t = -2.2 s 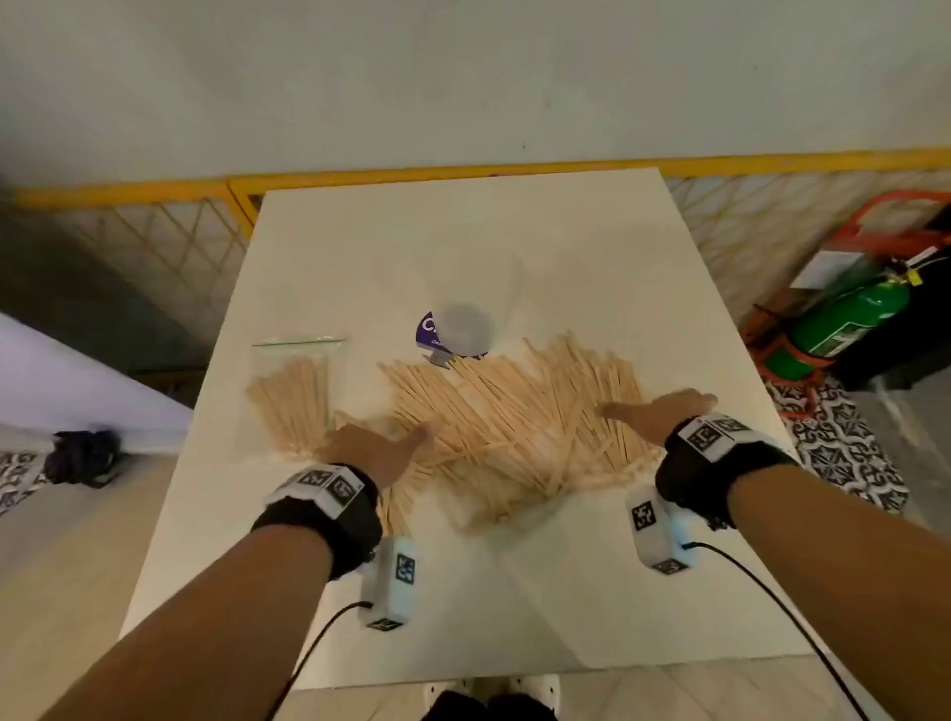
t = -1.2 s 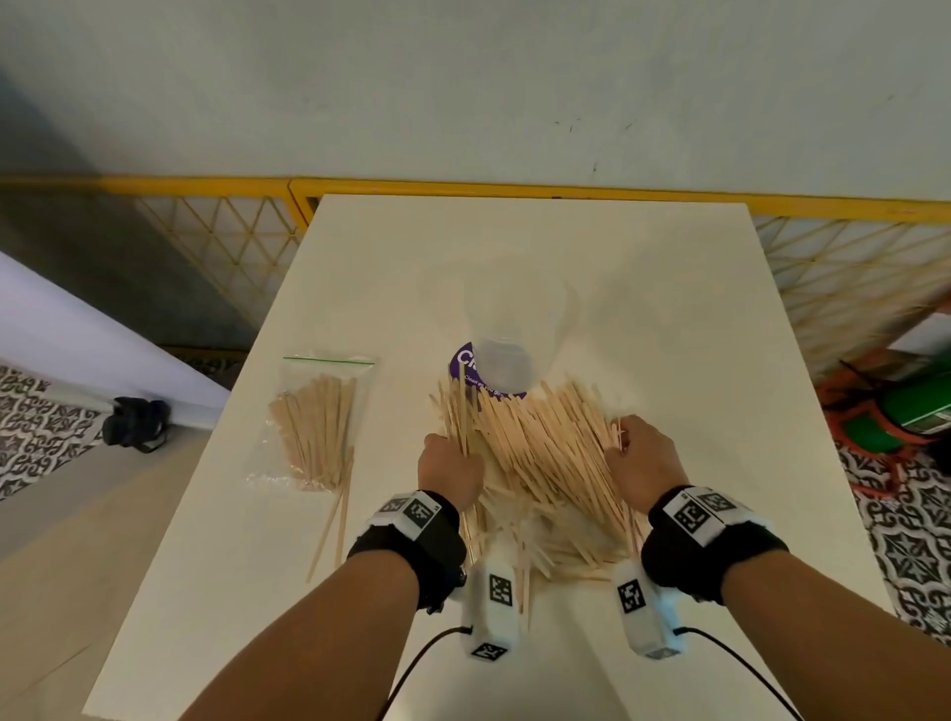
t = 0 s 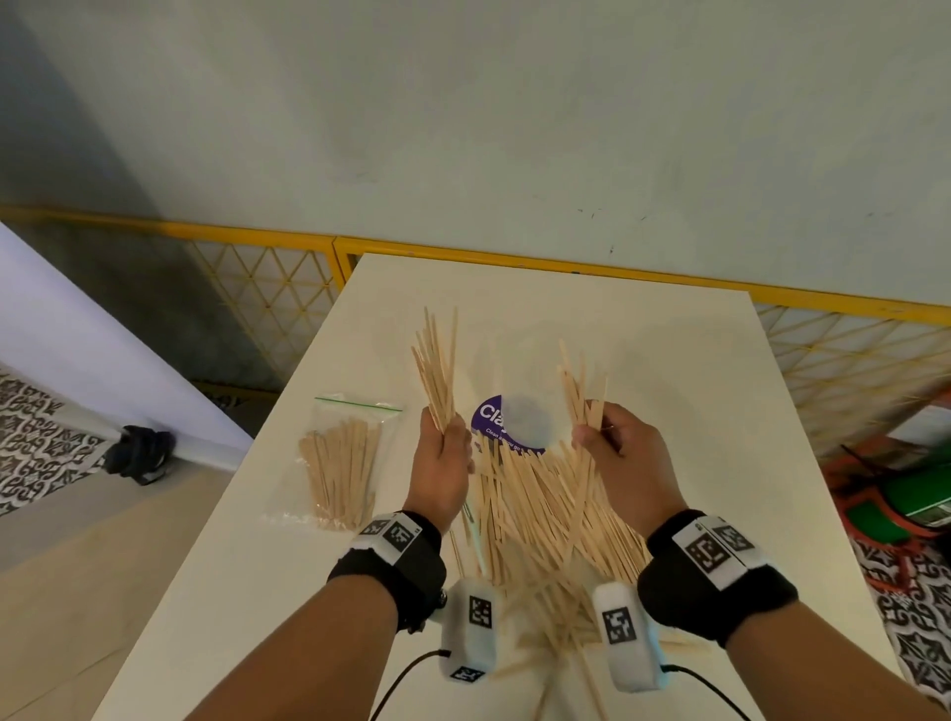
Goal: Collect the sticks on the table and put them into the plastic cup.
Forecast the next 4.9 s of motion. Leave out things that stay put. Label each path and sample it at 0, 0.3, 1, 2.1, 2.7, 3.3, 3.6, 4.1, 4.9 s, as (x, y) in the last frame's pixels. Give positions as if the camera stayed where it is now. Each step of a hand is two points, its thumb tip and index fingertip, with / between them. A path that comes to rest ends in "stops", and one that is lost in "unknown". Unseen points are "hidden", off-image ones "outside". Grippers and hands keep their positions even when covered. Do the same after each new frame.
bunch of wooden sticks: (441, 398) (470, 376) (435, 322) (457, 312) (466, 312) (525, 316) (520, 346) (504, 264) (565, 288)
bunch of wooden sticks: (581, 409) (594, 333) (591, 208) (541, 344) (541, 344) (541, 344) (541, 344) (541, 344) hidden
left hand: (457, 415)/(461, 411) (482, 396)/(484, 411) (446, 346)/(448, 356) (467, 331)/(474, 334) (478, 333)/(483, 339) (531, 350)/(538, 354) (545, 351)/(542, 364) (526, 248)/(519, 279) (589, 276)/(583, 292)
right hand: (580, 427)/(571, 424) (587, 328)/(577, 321) (601, 200)/(595, 197) (579, 302)/(561, 276) (559, 333)/(546, 267) (515, 260)/(540, 207) (518, 280)/(512, 278) (559, 316)/(589, 268) (532, 394)/(583, 331)

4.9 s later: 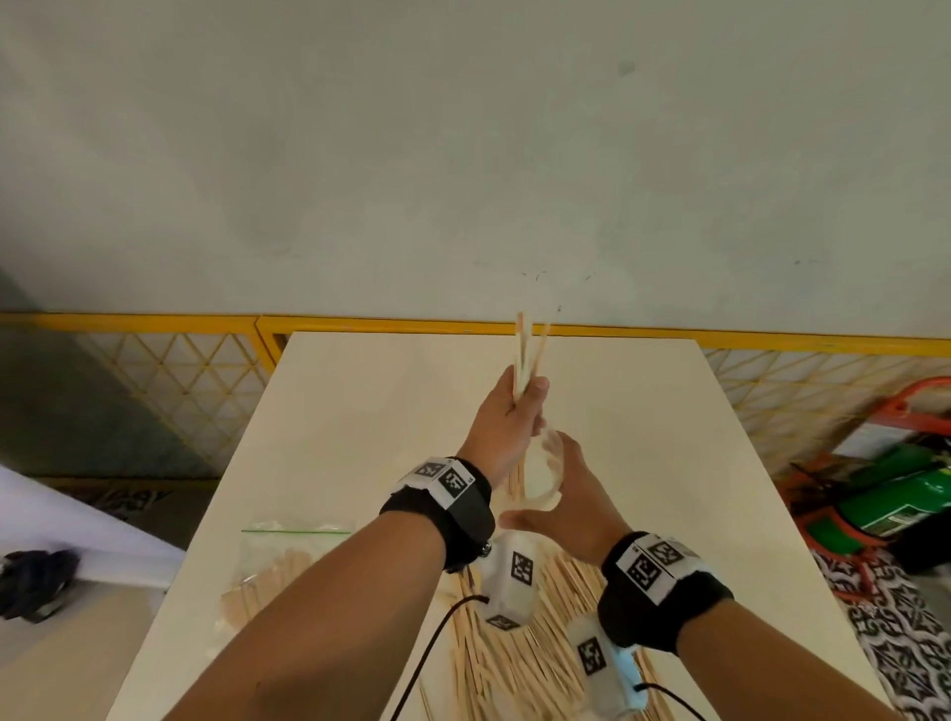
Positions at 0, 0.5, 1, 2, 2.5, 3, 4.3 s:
bunch of wooden sticks: (523, 389) (530, 445) (532, 451) (521, 461) hidden hidden hidden
left hand: (548, 375)/(544, 393) (567, 398)/(552, 414) (532, 387)/(552, 382) (502, 328)/(516, 357) (471, 346)/(523, 375) (476, 379)/(478, 394) (473, 634)/(458, 655)
right hand: (500, 518)/(547, 426) (500, 504)/(546, 425) (502, 510)/(548, 426) (513, 513)/(562, 423) (493, 474)/(504, 452) (513, 446)/(518, 455) (562, 638)/(599, 591)

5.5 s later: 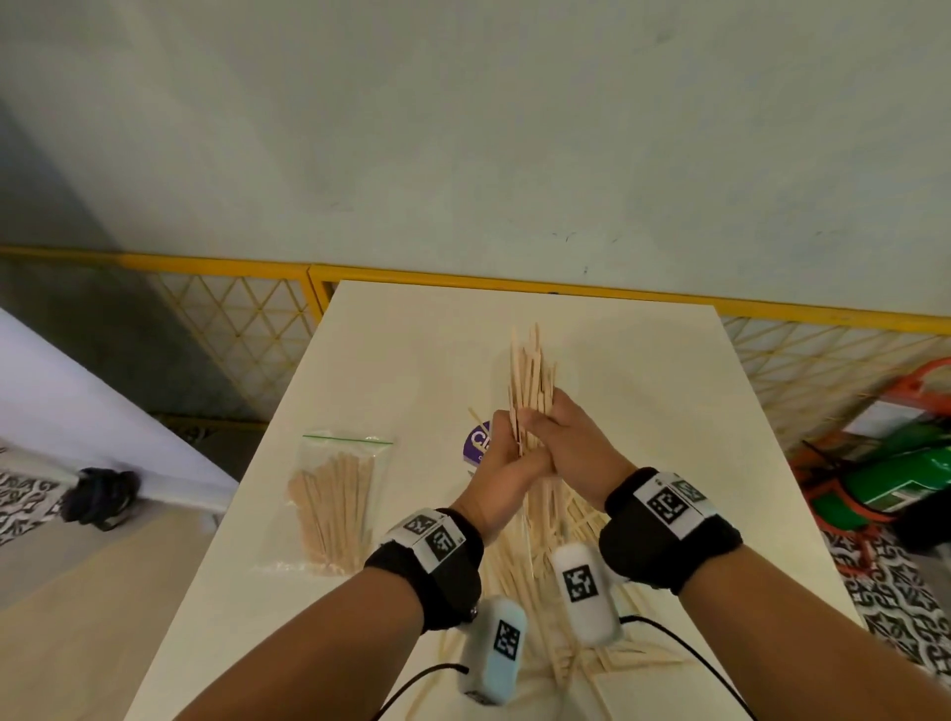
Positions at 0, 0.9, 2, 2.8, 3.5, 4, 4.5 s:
thick bunch of wooden sticks: (532, 416) (515, 406) (543, 338) (550, 369) (539, 383) (539, 383) hidden
left hand: (546, 465)/(541, 441) (545, 425)/(557, 402) (564, 341)/(563, 329) (572, 359)/(561, 360) (527, 351)/(522, 315) (509, 471)/(460, 461) (502, 530)/(467, 508)
right hand: (522, 405)/(516, 403) (499, 400)/(520, 408) (526, 417)/(560, 340) (526, 423)/(554, 345) (523, 423)/(564, 343) (548, 510)/(610, 473) (553, 542)/(576, 487)

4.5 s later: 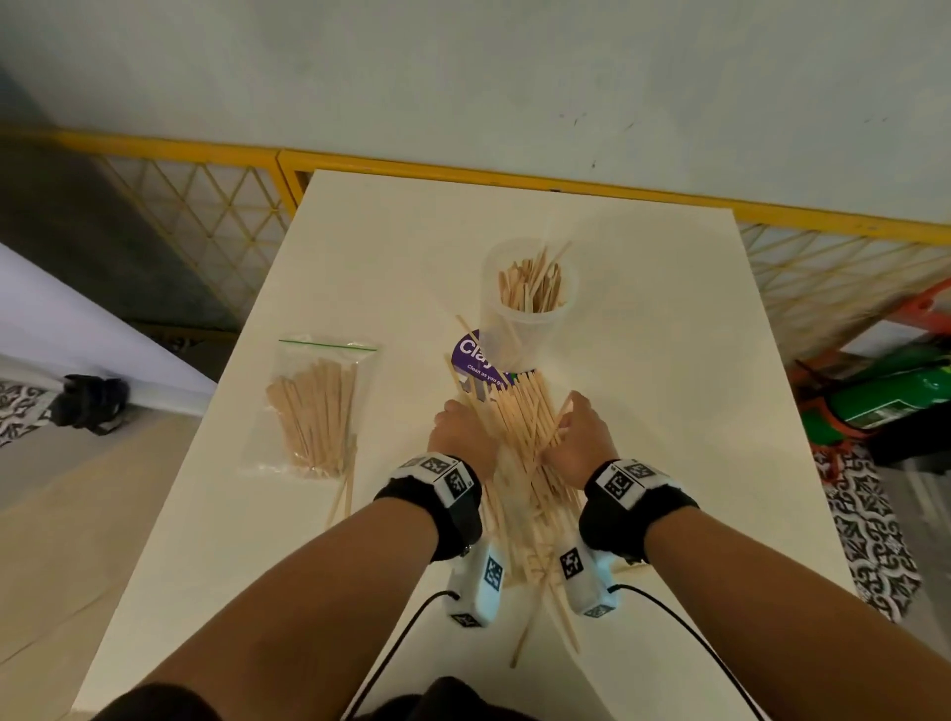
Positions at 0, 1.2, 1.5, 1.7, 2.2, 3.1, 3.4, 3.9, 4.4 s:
small bunch of wooden sticks: (473, 431) (442, 430) (424, 396) (420, 371) (455, 137) (478, 112) (479, 119) (516, 233) hidden
bunch of wooden sticks: (547, 431) (535, 408) (533, 381) (535, 358) (642, 58) (586, 112) (581, 130) (565, 244) (544, 266)
left hand: (491, 438)/(456, 416) (450, 444)/(448, 447) (435, 419)/(437, 423) (426, 365)/(439, 372) (455, 136)/(491, 141) (486, 120)/(511, 113) (488, 117)/(507, 110) (536, 230)/(533, 237) (515, 225)/(512, 196)
right hand: (542, 451)/(569, 397) (558, 428)/(552, 407) (541, 399)/(548, 395) (514, 376)/(533, 377) (620, 34)/(609, 66) (557, 96)/(556, 118) (556, 114)/(547, 155) (548, 244)/(547, 244) (535, 249)/(545, 226)

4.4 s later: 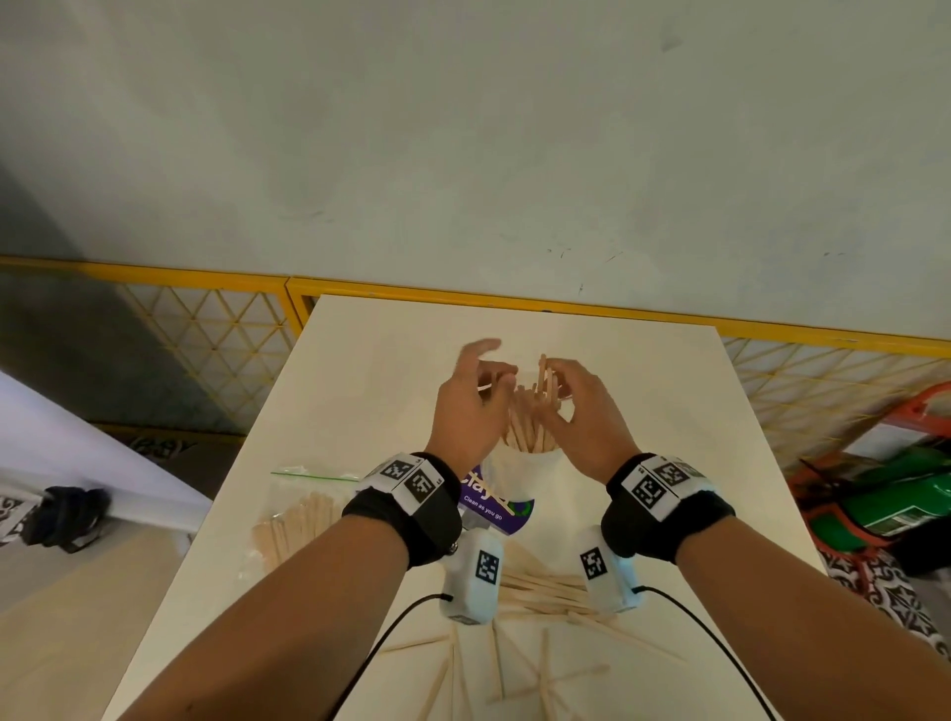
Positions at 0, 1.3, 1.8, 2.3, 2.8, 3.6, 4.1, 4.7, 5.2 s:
few wooden sticks: hidden (443, 580) (432, 586) (452, 519) (517, 321) (533, 411) hidden hidden hidden
bunch of wooden sticks: (547, 593) (541, 593) (538, 596) (543, 557) (630, 323) (552, 419) hidden hidden hidden
few wooden sticks: hidden hidden hidden hidden hidden hidden (430, 650) (479, 597) (458, 659)
small bunch of wooden sticks: hidden outside outside outside outside outside outside outside (559, 688)
left hand: (507, 373)/(504, 345) (447, 524)/(448, 507) (423, 593)/(426, 569) (445, 536)/(440, 534) (515, 323)/(540, 317) (525, 404)/(536, 404) (502, 574)/(425, 567) (477, 599)/(466, 585) (474, 608)/(453, 596)
right hand: (528, 394)/(537, 369) (560, 598)/(563, 587) (570, 594)/(562, 584) (571, 573)/(563, 551) (609, 343)/(598, 344) (548, 417)/(561, 428) outside/(599, 599) outside/(584, 678) (608, 696)/(587, 687)

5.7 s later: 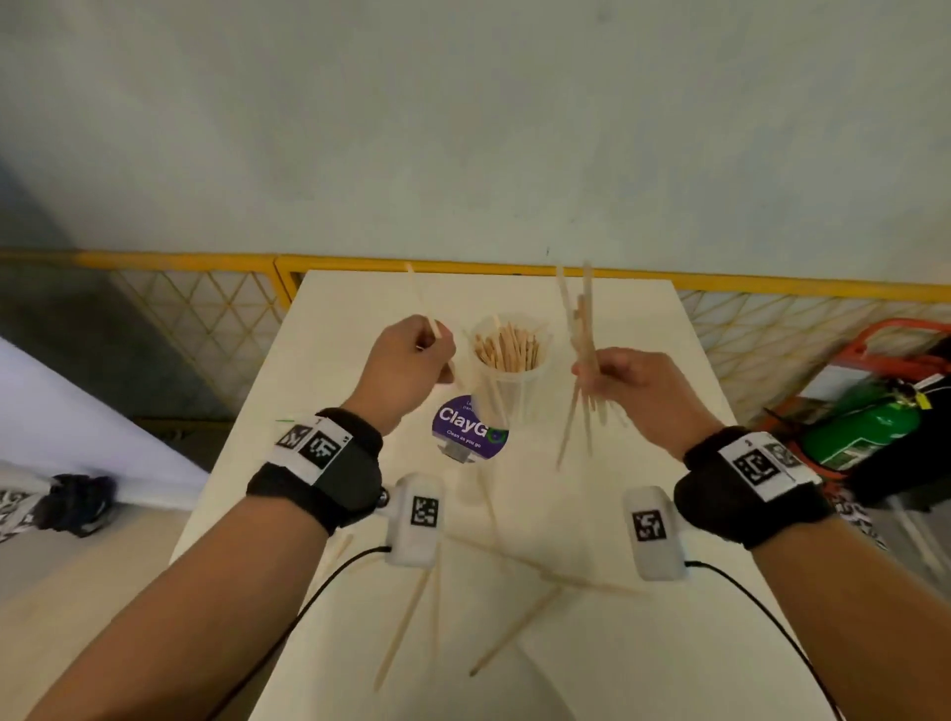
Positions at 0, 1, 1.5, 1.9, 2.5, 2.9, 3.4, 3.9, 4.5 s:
few wooden sticks: (437, 333) (493, 314) hidden hidden hidden hidden hidden hidden hidden
small bunch of wooden sticks: (582, 361) (513, 308) (494, 350) hidden hidden hidden hidden hidden hidden
few wooden sticks: (413, 617) (413, 617) (413, 617) (413, 617) (421, 577) (427, 589) (434, 585) (393, 557) (322, 558)
few wooden sticks: (523, 595) (523, 595) (523, 595) (519, 595) (519, 597) (520, 524) (562, 612) (503, 492) (477, 507)
left hand: (444, 337)/(450, 344) (492, 335)/(494, 340) (469, 479)/(437, 467) (443, 637)/(397, 564) (406, 601)/(404, 590) (409, 594)/(406, 572) (438, 598)/(435, 550) (389, 568)/(381, 562) (299, 583)/(303, 560)
right hand: (581, 380)/(572, 379) (509, 317)/(507, 317) (545, 423)/(557, 390) (530, 618)/(522, 561) (535, 598)/(534, 595) (551, 535)/(538, 535) (572, 601)/(572, 602) (522, 530)/(521, 510) (497, 526)/(507, 527)

